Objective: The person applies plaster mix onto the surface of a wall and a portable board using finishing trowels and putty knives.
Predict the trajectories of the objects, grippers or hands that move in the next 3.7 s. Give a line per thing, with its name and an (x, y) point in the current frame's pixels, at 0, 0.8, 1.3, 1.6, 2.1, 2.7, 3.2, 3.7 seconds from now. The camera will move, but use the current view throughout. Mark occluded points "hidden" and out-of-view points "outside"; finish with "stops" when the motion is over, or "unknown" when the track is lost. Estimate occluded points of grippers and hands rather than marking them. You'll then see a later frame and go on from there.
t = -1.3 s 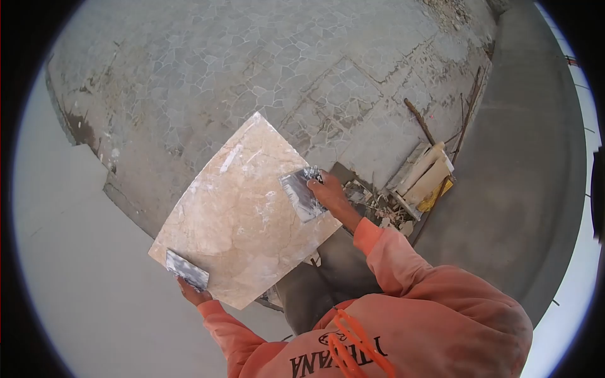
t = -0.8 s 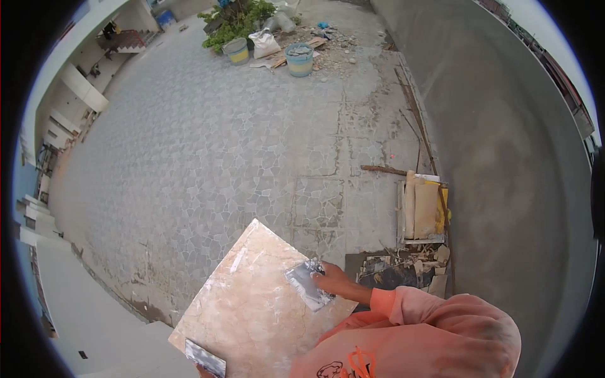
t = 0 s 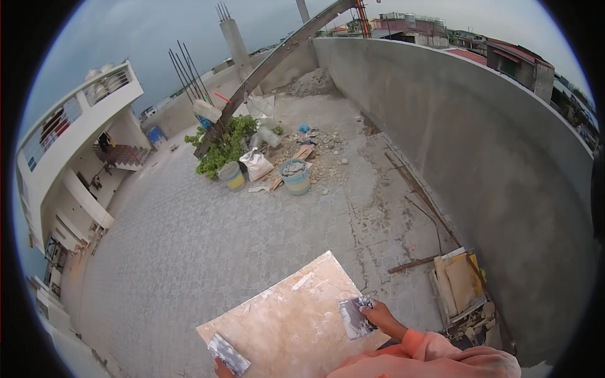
beige marbled square board: (289, 329) (271, 233) (266, 193) (241, 179) (221, 172) (200, 181) (185, 184) (187, 179)
wide plaster-smeared putty knife with dark grip: (357, 318) (312, 220) (295, 181) (266, 164) (242, 160) (215, 164) (202, 171) (201, 171)
rectangular metal putty knife: (229, 354) hidden hidden (199, 210) (190, 198) (186, 208) (163, 206) (166, 191)

